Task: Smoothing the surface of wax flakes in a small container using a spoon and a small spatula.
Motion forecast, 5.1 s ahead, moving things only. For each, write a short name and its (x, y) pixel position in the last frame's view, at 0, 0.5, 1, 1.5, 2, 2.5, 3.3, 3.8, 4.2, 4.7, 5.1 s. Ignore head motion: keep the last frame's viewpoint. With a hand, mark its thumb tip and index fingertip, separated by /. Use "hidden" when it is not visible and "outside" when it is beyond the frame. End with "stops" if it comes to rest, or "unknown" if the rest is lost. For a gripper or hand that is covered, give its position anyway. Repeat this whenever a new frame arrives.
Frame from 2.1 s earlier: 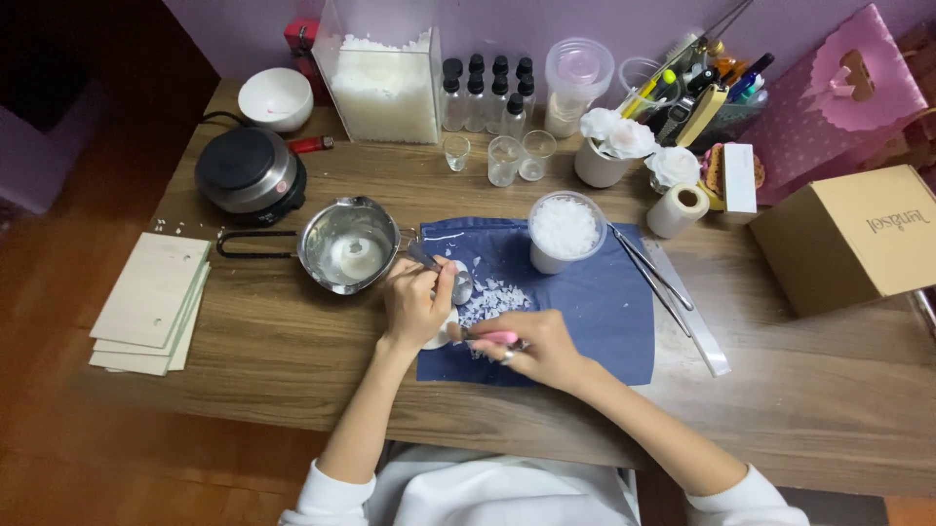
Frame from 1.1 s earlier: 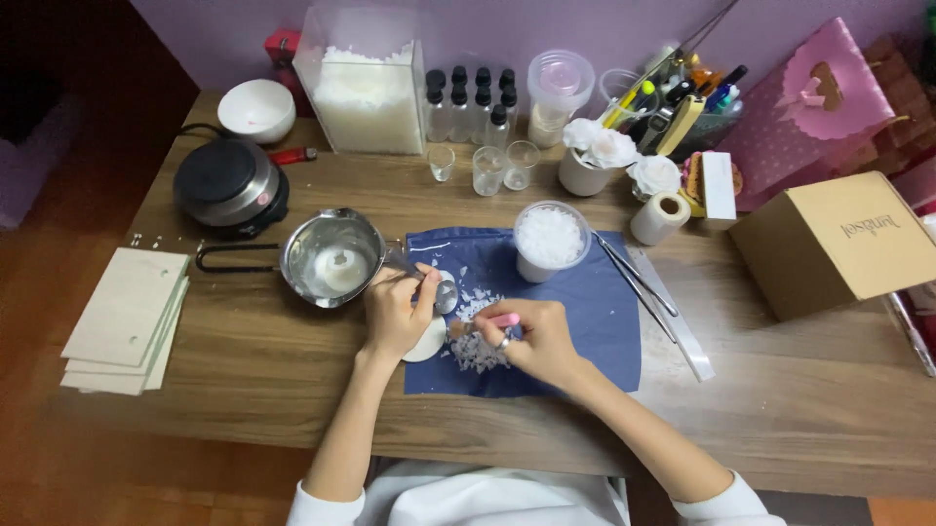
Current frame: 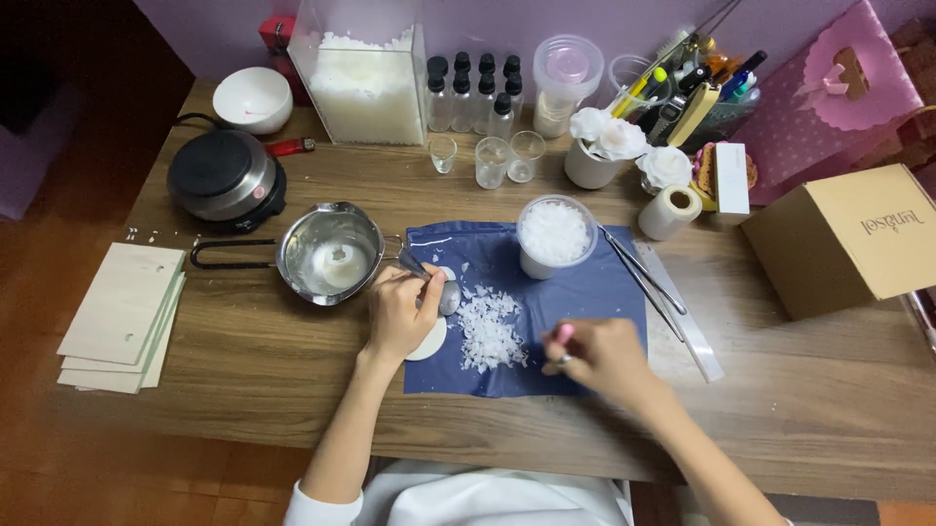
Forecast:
metal spoon: (427, 276) (424, 282) (442, 281) (435, 286) (437, 276) (489, 222) (500, 240) (501, 243) (447, 253) (427, 270) (425, 273)
pink-handled brush: (560, 342) (553, 310) (511, 314) (515, 313) (529, 304) (621, 232) (600, 247) (593, 245) (563, 291) (487, 284) (516, 287)
left hand: (441, 275)/(439, 279) (439, 276)/(435, 290) (460, 281)/(464, 297) (428, 267)/(441, 283) (418, 249)/(437, 269) (475, 207)/(495, 219) (508, 238)/(527, 235) (498, 247)/(521, 242) (433, 256)/(454, 249) (432, 264)/(438, 265) (424, 265)/(434, 286)
right hand: (541, 343)/(555, 347) (536, 311)/(552, 323) (500, 312)/(504, 314) (508, 309)/(516, 307) (513, 299)/(516, 301) (616, 225)/(607, 223) (592, 253)/(589, 243) (591, 251)/(584, 244) (559, 297)/(554, 292) (489, 295)/(484, 283) (512, 295)/(513, 288)

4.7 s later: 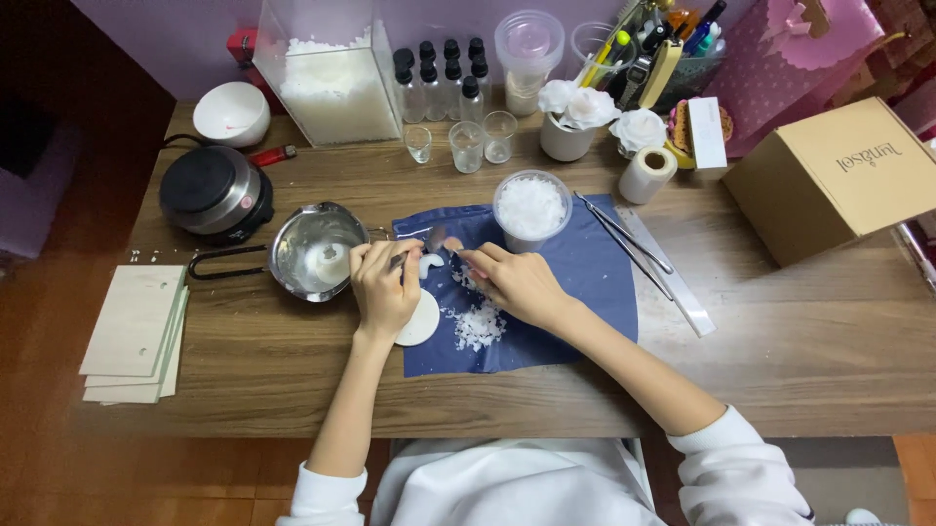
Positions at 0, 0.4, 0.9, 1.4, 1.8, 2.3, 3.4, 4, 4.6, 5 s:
metal spoon: (411, 254) (409, 257) (425, 263) (413, 258) (381, 248) (370, 251) (363, 251) (365, 249) (377, 248) (394, 249)
pink-handled brush: (471, 262) (498, 261) (500, 278) (504, 283) (462, 257) (456, 267) (430, 241) (428, 238) (429, 235) (471, 273)
left hand: (415, 247)/(421, 248) (406, 249)/(420, 269) (412, 252)/(430, 266) (400, 251)/(419, 260) (371, 244)/(386, 245) (362, 243)/(376, 244) (357, 244)/(369, 242) (363, 243)/(373, 242) (375, 243)/(383, 243) (394, 245)/(402, 246)
right hand: (474, 272)/(468, 261) (495, 269)/(496, 263) (504, 292)/(515, 296) (500, 286)/(503, 283) (468, 269)/(455, 255) (456, 273)/(458, 267) (430, 258)/(432, 251) (432, 251)/(434, 246) (436, 242)/(436, 237) (474, 270)/(484, 267)

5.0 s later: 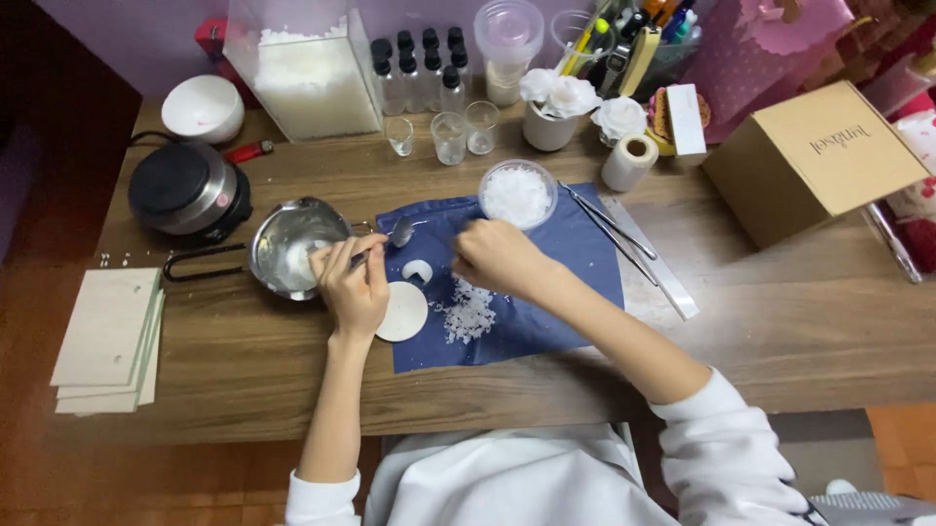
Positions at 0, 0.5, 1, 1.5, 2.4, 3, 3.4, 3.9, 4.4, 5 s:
metal spoon: (379, 245) (384, 251) (387, 255) (384, 259) (389, 261) (401, 263) (394, 262) (395, 266) (393, 272) (401, 272)
pink-handled brush: (458, 267) (440, 282) (454, 287) (452, 296) (507, 257) (576, 266) (554, 258) (498, 276) (507, 282) (480, 284)
left hand: (378, 241)/(387, 243) (382, 246)/(394, 247) (382, 249)/(393, 249) (383, 253)/(396, 252) (383, 252)/(397, 251) (393, 253)/(407, 255) (388, 252)/(401, 258) (389, 256)/(402, 265) (385, 260)/(401, 272) (394, 259)/(411, 277)
right hand: (461, 265)/(471, 261) (451, 292)/(451, 289) (452, 290)/(460, 287) (445, 306)/(457, 303) (500, 267)/(506, 253) (581, 269)/(580, 260) (553, 269)/(557, 268) (500, 284)/(505, 279) (505, 297)/(510, 290) (480, 293)/(497, 299)

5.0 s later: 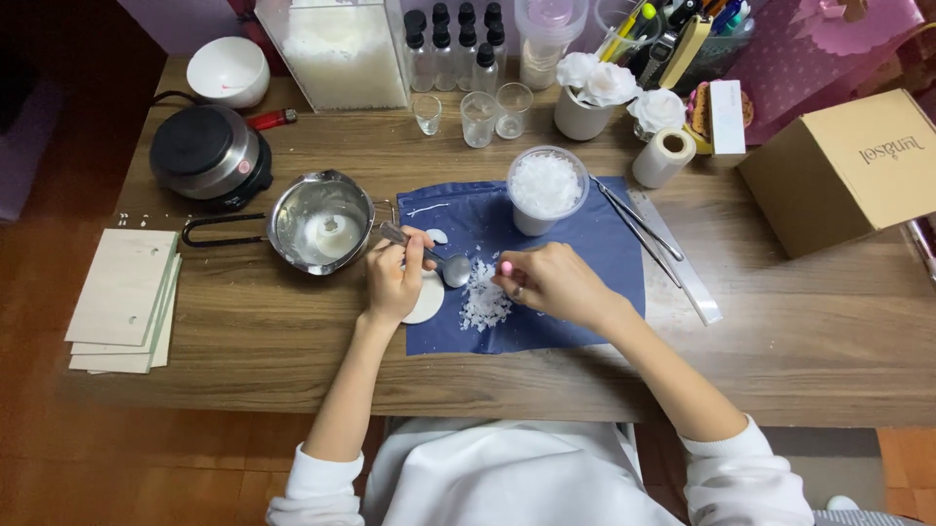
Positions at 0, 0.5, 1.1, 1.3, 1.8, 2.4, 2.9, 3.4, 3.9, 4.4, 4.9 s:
metal spoon: (424, 251) (434, 250) (451, 168) (490, 160) (510, 172) (520, 189) (481, 203) (433, 248) (413, 312) (427, 285) (423, 277)
pink-handled brush: (503, 270) (482, 268) (568, 183) (596, 173) (590, 182) (613, 166) (605, 199) (514, 254) (552, 270) (523, 276) (525, 269)
left hand: (418, 238)/(433, 257) (423, 230)/(443, 252) (435, 150)/(467, 170) (485, 147)/(503, 163) (518, 177)/(533, 163) (526, 198)/(539, 178) (477, 210)/(495, 187) (428, 250)/(442, 240) (409, 296)/(414, 307) (420, 274)/(421, 263) (416, 267)/(423, 259)
right hand: (502, 279)/(519, 287) (475, 275)/(491, 284) (553, 185)/(555, 177) (587, 170)/(586, 165) (585, 185)/(582, 180) (615, 162)/(608, 156) (604, 201)/(598, 193) (516, 265)/(514, 255) (536, 267)/(547, 269) (514, 277)/(519, 278) (519, 272)/(521, 269)

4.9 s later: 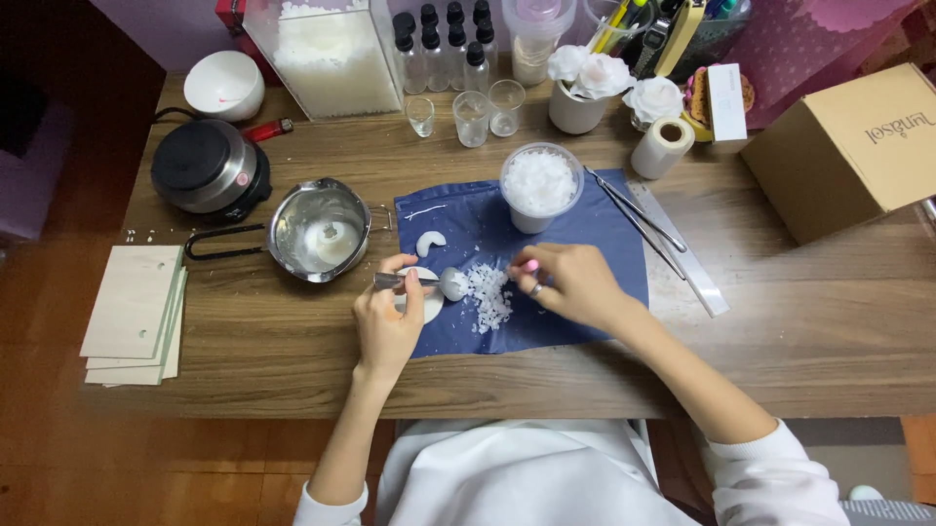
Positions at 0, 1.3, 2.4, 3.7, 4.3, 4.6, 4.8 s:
metal spoon: (420, 282) (472, 190) (505, 191) (511, 193) (518, 195) (493, 199) (464, 207)
pink-handled brush: (522, 269) (597, 177) (591, 178) (594, 183) (601, 180) (583, 180) (602, 190)
left hand: (412, 273)/(419, 264) (460, 180)/(471, 177) (514, 198)/(526, 189) (513, 204)/(525, 195) (523, 205)/(532, 196) (497, 206)/(511, 195) (456, 220)/(473, 207)
right hand: (516, 272)/(519, 270) (594, 171)/(583, 171) (594, 186)/(587, 180) (597, 183)/(591, 172) (602, 181)/(592, 169) (586, 186)/(577, 176) (600, 194)/(590, 184)

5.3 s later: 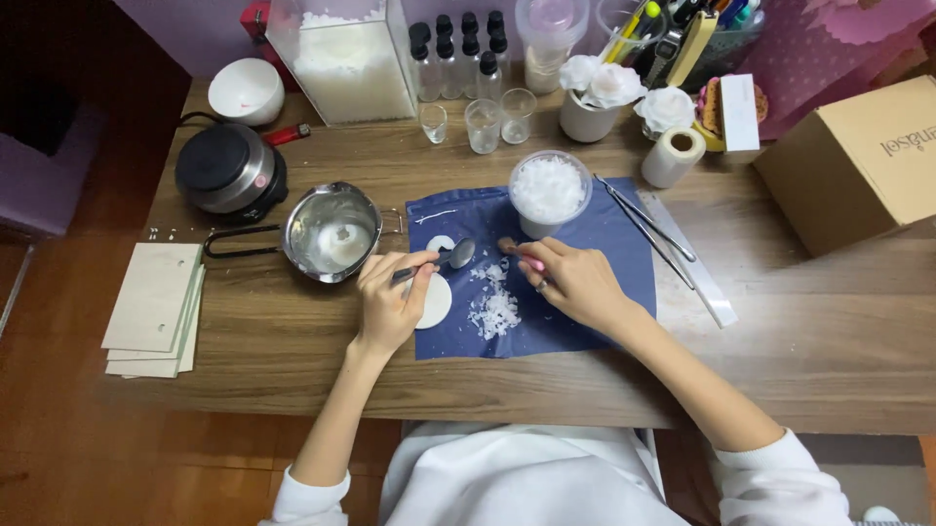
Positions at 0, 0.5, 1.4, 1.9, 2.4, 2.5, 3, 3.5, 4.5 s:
metal spoon: (433, 264) (415, 304) (448, 321) (453, 304) (471, 242) (482, 215) (512, 188) (509, 193) (423, 239)
pink-handled brush: (522, 256) (533, 265) (522, 275) (518, 281) (577, 223) (595, 195) (616, 176) (593, 195) (568, 295)
left hand: (430, 261)/(438, 256) (415, 292)/(412, 302) (449, 312)/(449, 322) (450, 299)/(450, 304) (466, 233)/(469, 237) (482, 210)/(483, 212) (517, 190)/(518, 180) (514, 201)/(519, 190) (416, 241)/(419, 238)
right hand: (525, 262)/(519, 253) (532, 273)/(530, 265) (522, 280)/(522, 276) (519, 279)/(517, 278) (572, 219)/(569, 215) (590, 192)/(583, 191) (620, 177)/(609, 168) (591, 199)/(582, 190) (576, 306)/(565, 295)

